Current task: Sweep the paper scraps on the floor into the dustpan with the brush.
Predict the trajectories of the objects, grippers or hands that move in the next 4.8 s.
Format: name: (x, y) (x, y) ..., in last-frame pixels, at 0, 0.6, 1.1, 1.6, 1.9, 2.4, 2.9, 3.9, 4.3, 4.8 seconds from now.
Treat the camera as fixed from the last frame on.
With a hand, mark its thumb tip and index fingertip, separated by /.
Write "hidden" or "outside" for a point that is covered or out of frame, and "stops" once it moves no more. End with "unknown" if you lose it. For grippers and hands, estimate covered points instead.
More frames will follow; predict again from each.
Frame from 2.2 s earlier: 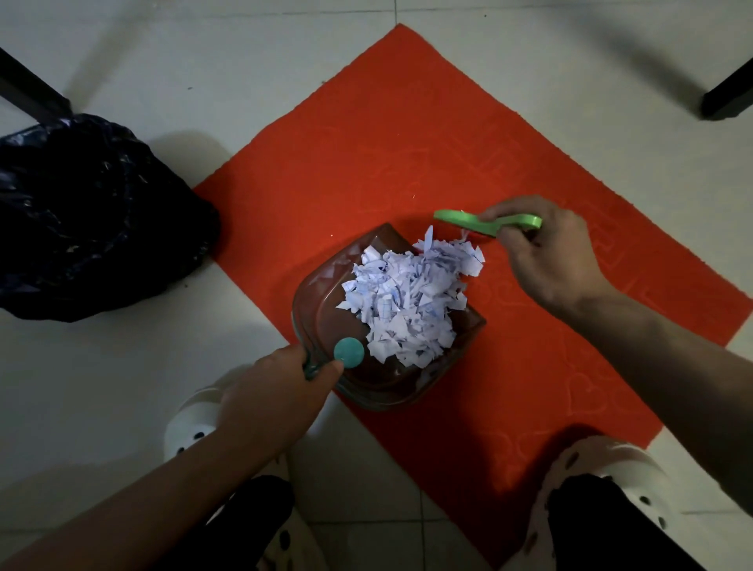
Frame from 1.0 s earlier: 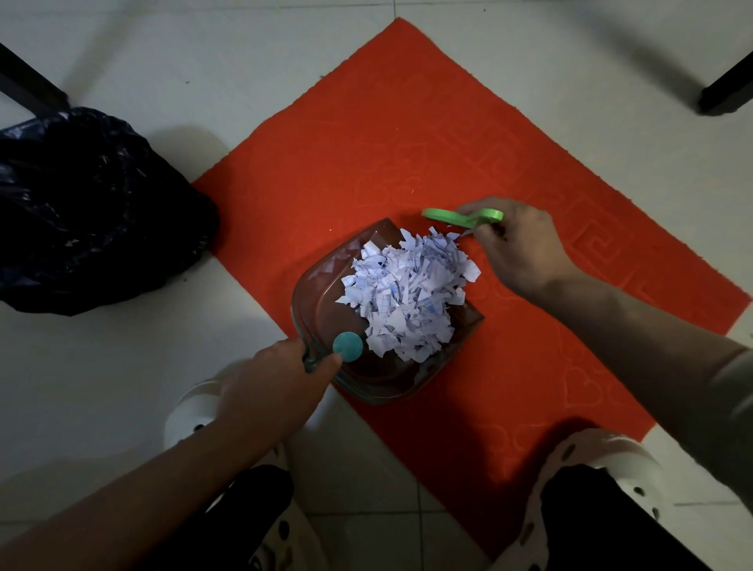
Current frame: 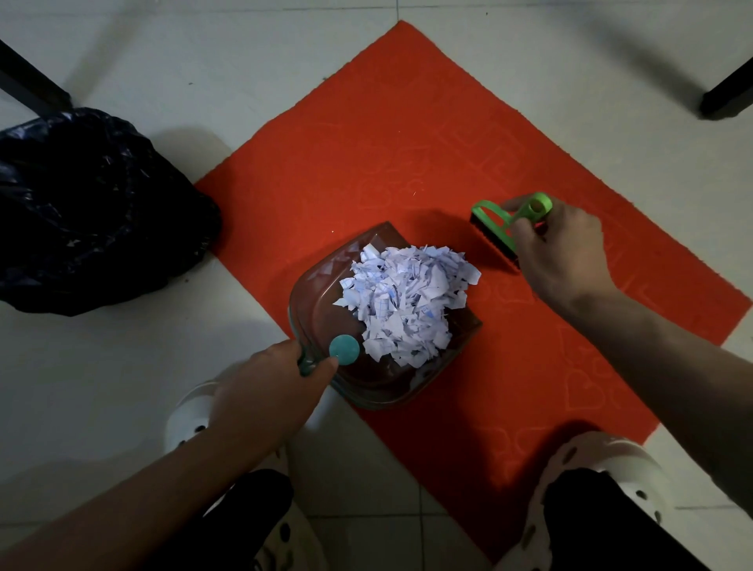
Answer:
translucent teal dustpan: (374, 318) (372, 320) (373, 320) (372, 319) (367, 320) (362, 322) (362, 321) (305, 324) (318, 317) (348, 281)
small green hand brush: (502, 228) (487, 234) (445, 257) (434, 261) (476, 236) (464, 238) (434, 241) (395, 219) (457, 196) (435, 184)
pile of white paper scraps: (405, 300) (400, 302) (390, 308) (390, 308) (385, 308) (378, 311) (379, 310) (323, 308) (334, 303) (364, 269)
left hand: (335, 349)/(305, 375) (332, 351)/(302, 373) (333, 351)/(301, 374) (334, 349)/(304, 374) (325, 349)/(292, 374) (321, 352)/(295, 375) (320, 352)/(295, 377) (263, 364)/(235, 397) (276, 354)/(247, 383) (313, 311)/(291, 338)
right hand: (524, 215)/(503, 208) (503, 225)/(488, 219) (466, 241)/(447, 237) (454, 251)/(432, 248) (497, 224)/(478, 220) (486, 225)/(467, 221) (455, 232)/(437, 228) (410, 210)/(392, 208) (478, 187)/(458, 181) (462, 165)/(436, 166)

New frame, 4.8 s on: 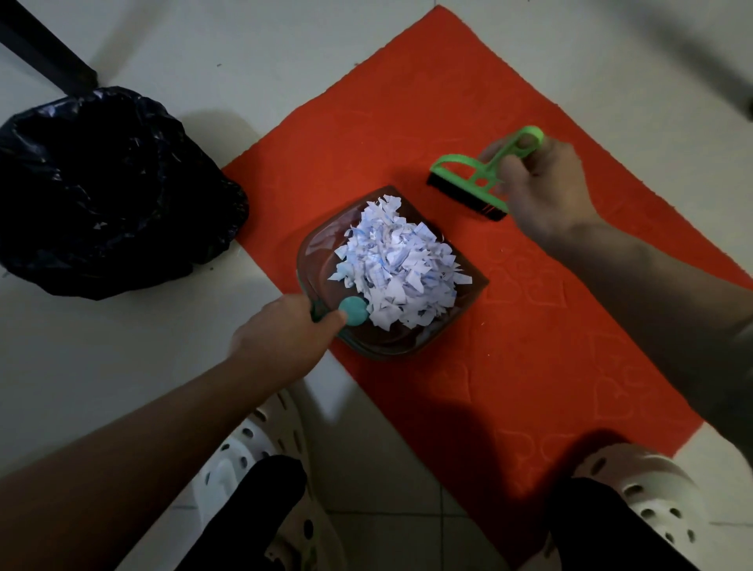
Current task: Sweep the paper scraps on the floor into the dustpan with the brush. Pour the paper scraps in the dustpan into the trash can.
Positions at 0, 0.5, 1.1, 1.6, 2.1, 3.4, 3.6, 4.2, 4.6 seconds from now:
translucent teal dustpan: (381, 277) (399, 257) (401, 254) (402, 254) (402, 255) (388, 262) (347, 286) (271, 324) outside
small green hand brush: (478, 180) (489, 169) (501, 159) (497, 159) (483, 168) (496, 203) (524, 216) (490, 223) hidden
pile of white paper scraps: (399, 265) (416, 247) (418, 243) (418, 243) (418, 244) (399, 253) (363, 273) (292, 299) (25, 281)
left hand: (345, 306)/(321, 333) (365, 288)/(338, 314) (366, 286)/(339, 313) (367, 286)/(339, 313) (367, 287)/(339, 313) (346, 301)/(326, 327) (297, 330)/(270, 363) (208, 405)/(159, 460) outside
right hand: (509, 161)/(480, 161) (519, 154)/(491, 155) (527, 152)/(503, 150) (519, 157)/(497, 153) (503, 167)/(480, 167) (537, 183)/(503, 178) (568, 193)/(533, 188) (559, 177)/(514, 172) unknown

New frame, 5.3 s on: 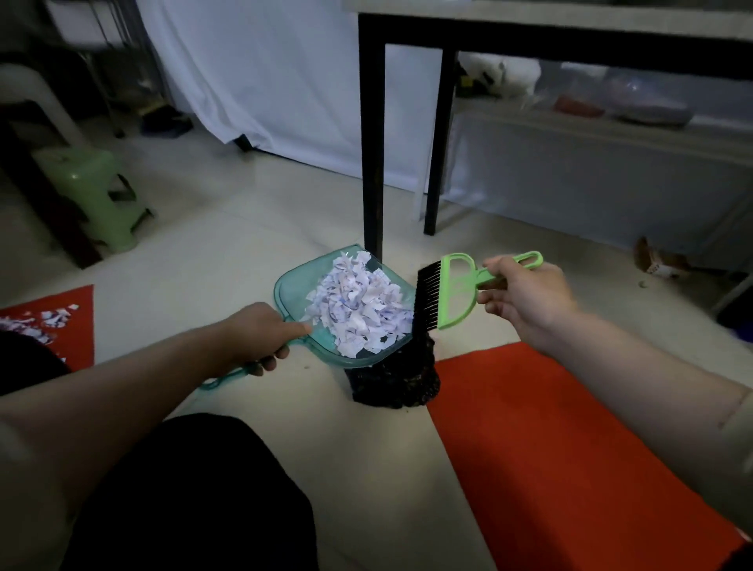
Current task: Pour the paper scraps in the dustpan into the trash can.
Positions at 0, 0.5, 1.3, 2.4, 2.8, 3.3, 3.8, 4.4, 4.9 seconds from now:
translucent teal dustpan: (344, 308) (353, 332) (362, 339) (358, 342) (361, 342) (363, 340) (361, 339) (358, 338) (355, 338)
small green hand brush: (459, 286) (445, 288) (389, 293) (375, 320) (377, 310) (374, 323) (368, 324) (367, 330) (364, 342)
pile of white paper scraps: (359, 306) (363, 327) (368, 333) (373, 342) (376, 342) (381, 345) (383, 345) (385, 343) (382, 336)
left hand: (312, 323)/(292, 344) (330, 353)/(321, 369) (345, 361)/(341, 371) (345, 361)/(341, 371) (348, 360)/(345, 369) (351, 357)/(348, 367) (352, 355)/(350, 365) (348, 354)/(349, 364) (343, 355)/(347, 363)
right hand: (490, 270)/(482, 271) (474, 269)/(467, 270) (413, 286)/(409, 285) (402, 310)/(397, 314) (401, 303)/(397, 306) (400, 311)/(393, 314) (395, 313)/(384, 318) (397, 317)/(382, 318) (397, 327)/(382, 327)

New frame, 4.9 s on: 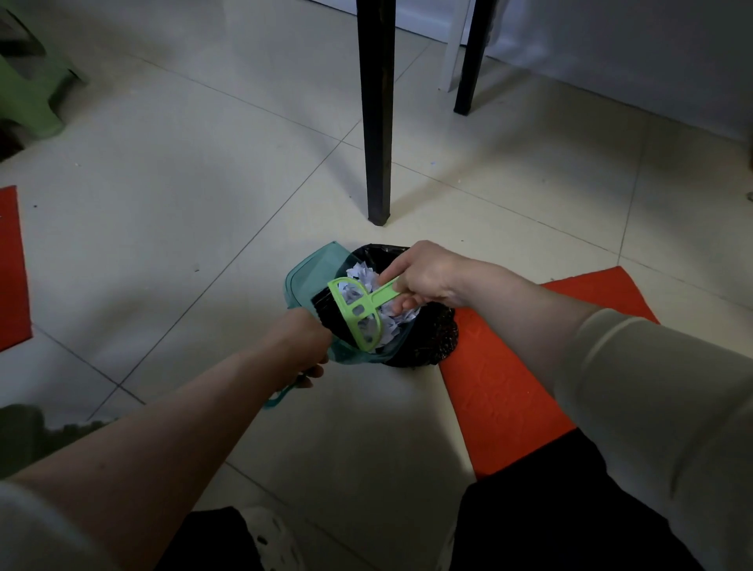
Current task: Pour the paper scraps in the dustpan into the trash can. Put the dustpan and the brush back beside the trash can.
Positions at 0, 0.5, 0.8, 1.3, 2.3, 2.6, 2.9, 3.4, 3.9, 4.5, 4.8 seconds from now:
translucent teal dustpan: (342, 306) (340, 308) (339, 309) (339, 306) (325, 305) (321, 300) (331, 295) (343, 293) (382, 293) (380, 283) (380, 283)
small green hand brush: (355, 311) (368, 312) (383, 296) (395, 289) (403, 279) (405, 277) (372, 243) (401, 299) stops
pile of white paper scraps: (382, 310) (385, 297) (403, 298) (401, 305) (401, 305) (401, 305) (401, 305) (401, 305) (401, 305) hidden hidden
left hand: (323, 333)/(330, 343) (322, 336)/(327, 346) (321, 336)/(322, 347) (318, 330)/(318, 339) (296, 327)/(297, 333) (292, 326)/(293, 334) (306, 332)/(311, 338) (326, 352)/(336, 362) (372, 339)/(376, 347) (371, 338)/(362, 351) (522, 381)/(511, 400)
right hand: (406, 288)/(384, 290) (418, 280)/(389, 286) (428, 274)/(398, 272) (436, 262)/(407, 262) (439, 256)/(413, 254) (443, 257)/(416, 253) (419, 249)/(384, 237) (397, 258)/(381, 259) (481, 245)/(450, 238) (553, 289)/(519, 285) (715, 404)/(635, 386)

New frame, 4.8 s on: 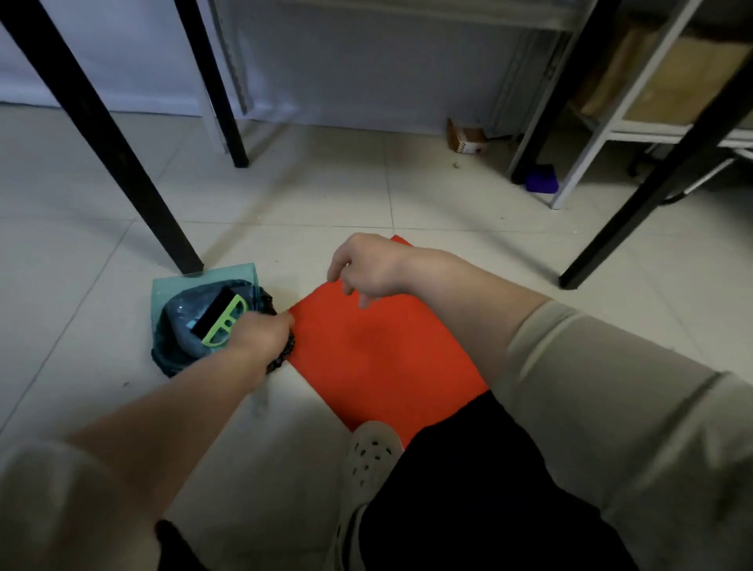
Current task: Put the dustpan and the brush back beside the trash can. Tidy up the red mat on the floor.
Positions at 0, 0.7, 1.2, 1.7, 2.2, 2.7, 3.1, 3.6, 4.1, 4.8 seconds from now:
red floor mat: (382, 347) (382, 347) (382, 347) (382, 347) (382, 347) (382, 347) (382, 347) (438, 355) (429, 344) (435, 328)
left hand: (289, 319)/(287, 334) (409, 317)/(392, 318) (432, 383)/(422, 349) (424, 414)/(420, 379) (416, 417)/(411, 383) (410, 417)/(406, 376) (411, 418)/(405, 385) (406, 425)/(403, 394) (399, 423)/(394, 388) (402, 407)/(395, 373)
right hand: (359, 269)/(333, 282) (525, 368)/(512, 376) (522, 429)/(532, 428) (478, 464)/(520, 444) (506, 465)/(524, 428) (476, 441)/(512, 401) (487, 438)/(509, 387) (488, 438)/(503, 382) (489, 416)/(487, 360) (491, 404)/(486, 352)

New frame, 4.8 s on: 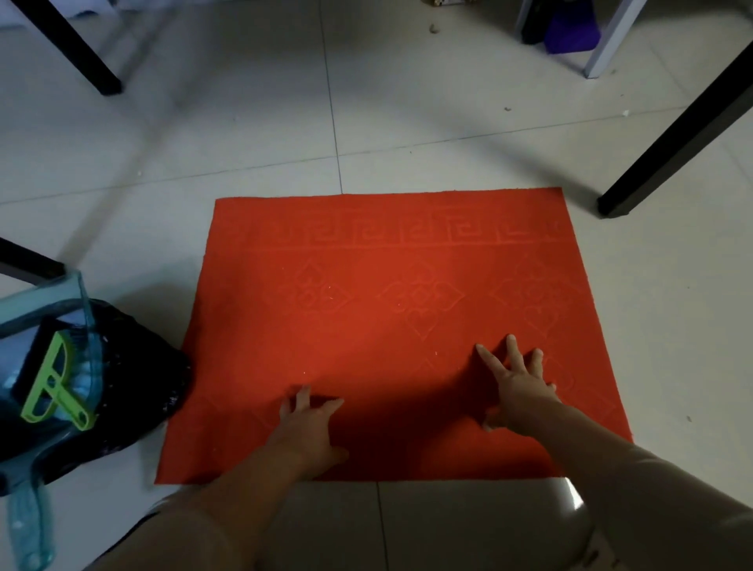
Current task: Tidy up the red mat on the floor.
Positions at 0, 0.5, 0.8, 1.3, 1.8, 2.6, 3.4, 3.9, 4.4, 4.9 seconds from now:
red floor mat: (392, 324) (391, 343) (391, 343) (381, 344) (374, 341) (362, 334) (397, 324) (396, 323) (403, 323) (403, 322)
left hand: (347, 453)/(342, 392) (361, 402)/(364, 347) (368, 441)/(380, 376) (364, 459)/(372, 383) (364, 455)/(375, 382) (347, 452)/(340, 398) (226, 434)/(159, 446) (226, 429)/(156, 442) (284, 422)/(287, 409) (286, 418)/(272, 418)
right hand: (486, 425)/(479, 341) (510, 398)/(509, 359) (563, 408)/(604, 392) (556, 390)/(615, 384) (528, 363)/(537, 343) (531, 365)/(516, 311) (356, 426)/(340, 377) (350, 426)/(334, 378) (358, 423)/(336, 378) (360, 424)/(334, 381)

